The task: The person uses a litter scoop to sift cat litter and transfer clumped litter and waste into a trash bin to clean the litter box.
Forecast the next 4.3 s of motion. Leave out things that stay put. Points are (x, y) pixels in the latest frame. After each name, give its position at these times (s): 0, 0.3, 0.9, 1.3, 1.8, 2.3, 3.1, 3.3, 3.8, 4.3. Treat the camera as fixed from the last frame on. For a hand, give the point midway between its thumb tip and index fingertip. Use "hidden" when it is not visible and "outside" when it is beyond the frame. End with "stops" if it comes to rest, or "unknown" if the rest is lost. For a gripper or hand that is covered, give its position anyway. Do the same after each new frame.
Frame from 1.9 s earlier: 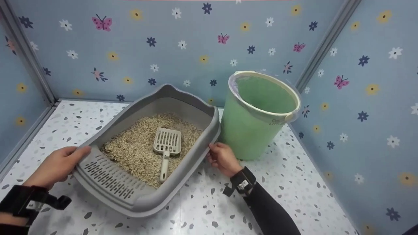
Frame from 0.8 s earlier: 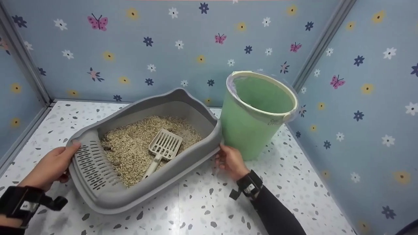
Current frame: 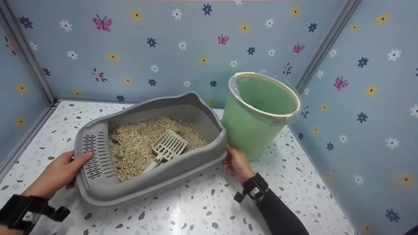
left hand: (87, 149) (87, 152) (87, 150) (87, 143) (84, 152) (83, 143) (87, 140) (91, 148) (94, 133) (104, 131)

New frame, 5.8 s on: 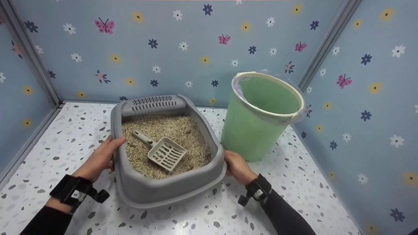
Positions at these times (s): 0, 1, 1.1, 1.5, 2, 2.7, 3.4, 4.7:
gray litter box: (167, 149) (175, 155) stops
beige slotted litter scoop: (164, 151) (164, 151) (164, 151) (164, 151) (164, 151) (164, 151) (169, 153) (164, 126)
left hand: (116, 129) (127, 130) (129, 131) (132, 129) (129, 132) stops
right hand: (215, 153) (219, 155) (220, 157) (220, 158) (225, 158) (177, 135) (162, 143) (190, 119)

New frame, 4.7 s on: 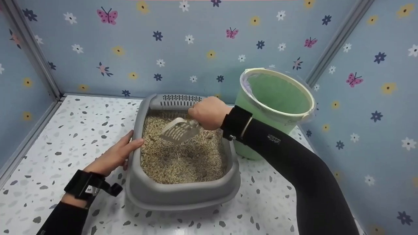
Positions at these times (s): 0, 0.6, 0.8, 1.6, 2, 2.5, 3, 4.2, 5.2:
beige slotted litter scoop: (182, 131) (173, 119) (169, 120) (173, 119) (183, 118) (194, 117) (193, 117) (191, 120) (195, 119)
right hand: (196, 116) (189, 118) (184, 120) (185, 120) (194, 127) (200, 129) (202, 120) (206, 119) (200, 129)

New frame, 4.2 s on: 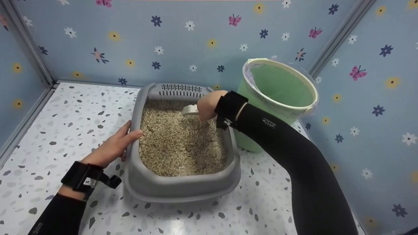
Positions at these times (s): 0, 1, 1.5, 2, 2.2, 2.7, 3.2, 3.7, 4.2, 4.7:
beige slotted litter scoop: (191, 111) (195, 110) (191, 109) (188, 107) (186, 106) (188, 114) (193, 113) (198, 113) (202, 123) (195, 117)
right hand: (206, 110) (200, 121) unknown

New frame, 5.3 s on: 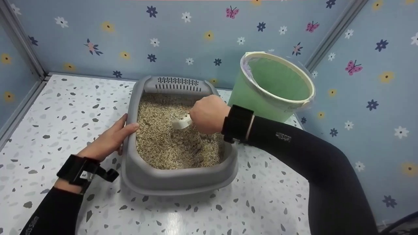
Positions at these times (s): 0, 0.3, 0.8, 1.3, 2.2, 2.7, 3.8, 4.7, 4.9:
beige slotted litter scoop: (183, 123) (195, 130) (166, 105) (161, 122) (197, 124) (202, 115) (205, 129) (210, 132) (209, 138)
right hand: (200, 117) (213, 120) (183, 109) (180, 122) (215, 112) (213, 103) (205, 113) (212, 116) (215, 116)

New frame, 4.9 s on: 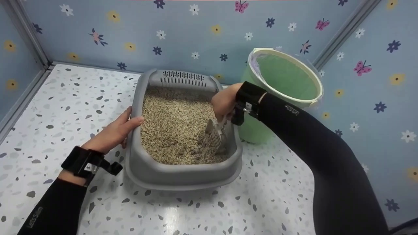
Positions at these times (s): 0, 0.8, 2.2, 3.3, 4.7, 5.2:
beige slotted litter scoop: (214, 134) (213, 138) (169, 151) (160, 134) (186, 128) (174, 138)
right hand: (221, 113) (222, 122) (186, 151) (178, 132) (202, 118) (188, 132)

